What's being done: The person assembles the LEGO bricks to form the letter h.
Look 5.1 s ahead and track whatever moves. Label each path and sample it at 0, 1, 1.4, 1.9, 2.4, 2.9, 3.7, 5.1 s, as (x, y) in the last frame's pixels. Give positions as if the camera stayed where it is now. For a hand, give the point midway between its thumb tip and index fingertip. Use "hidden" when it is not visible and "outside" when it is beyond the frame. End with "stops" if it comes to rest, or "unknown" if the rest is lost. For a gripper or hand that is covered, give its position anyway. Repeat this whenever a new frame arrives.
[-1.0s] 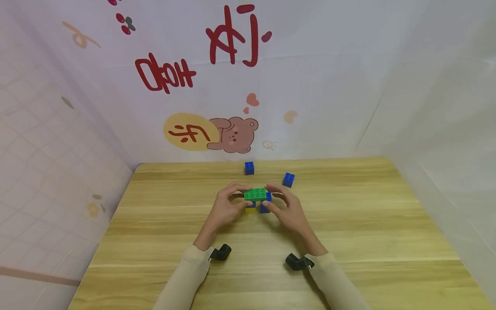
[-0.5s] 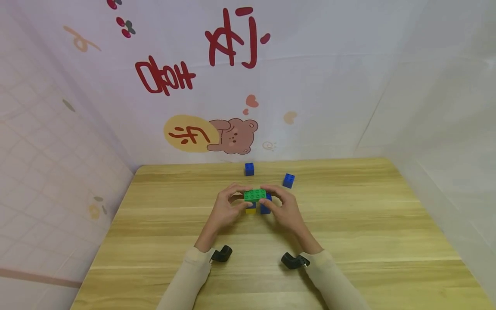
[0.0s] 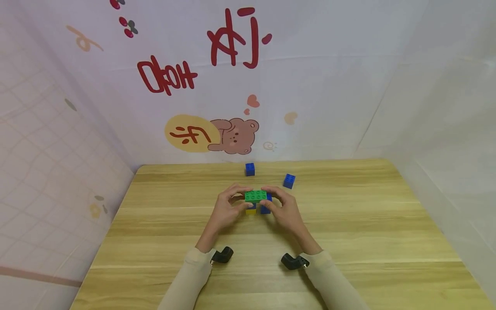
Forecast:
right hand: (262, 196) (261, 197) (261, 197) (260, 198) (265, 194) (278, 185) (290, 177) (288, 181)

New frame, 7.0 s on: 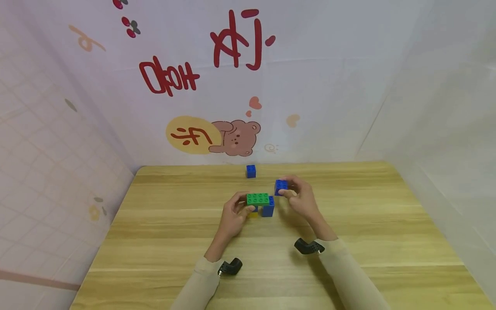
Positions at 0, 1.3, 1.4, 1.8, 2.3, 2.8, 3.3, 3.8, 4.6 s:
blue square brick: (281, 188) (263, 188) (261, 188) (256, 190) (253, 193) stops
right hand: (280, 187) (260, 188) (258, 189) (252, 190) (250, 193) (250, 194) stops

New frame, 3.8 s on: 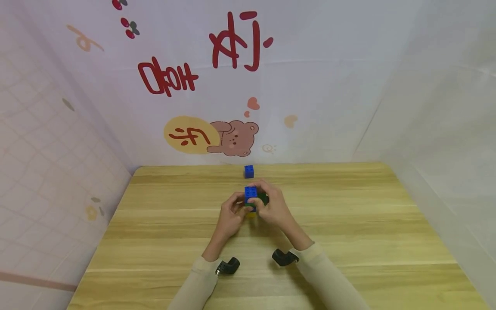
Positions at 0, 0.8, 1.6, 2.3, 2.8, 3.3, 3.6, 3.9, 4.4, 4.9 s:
green, blue and yellow brick assembly: (254, 207) (260, 202) (265, 203) stops
left hand: (252, 203) (252, 203) (241, 196) (238, 182) (240, 176) (246, 170) (248, 168) stops
right hand: (247, 194) (250, 196) (257, 198) stops

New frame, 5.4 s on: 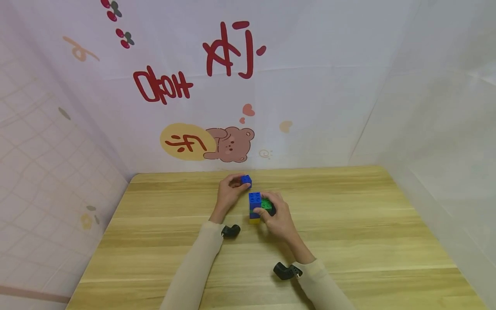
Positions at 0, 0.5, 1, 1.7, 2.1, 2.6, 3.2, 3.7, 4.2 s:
blue square brick: (246, 182) (245, 184) (245, 188) (241, 189) (239, 188) (239, 187) (241, 186) (247, 187) (253, 189)
left hand: (247, 180) (246, 184) (246, 187) (242, 187) (240, 187) (239, 185) (242, 184) (248, 186) (253, 189)

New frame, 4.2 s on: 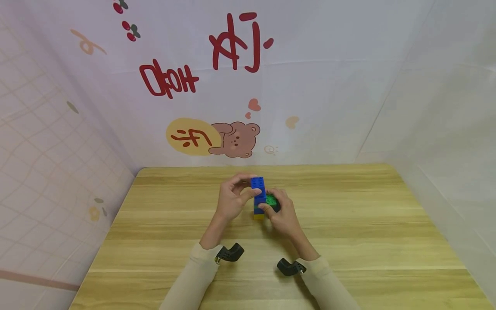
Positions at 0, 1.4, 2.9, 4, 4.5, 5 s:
left hand: (258, 185) (260, 188) (261, 190) (259, 201) stops
right hand: (259, 199) (261, 199) (261, 199) (271, 204) stops

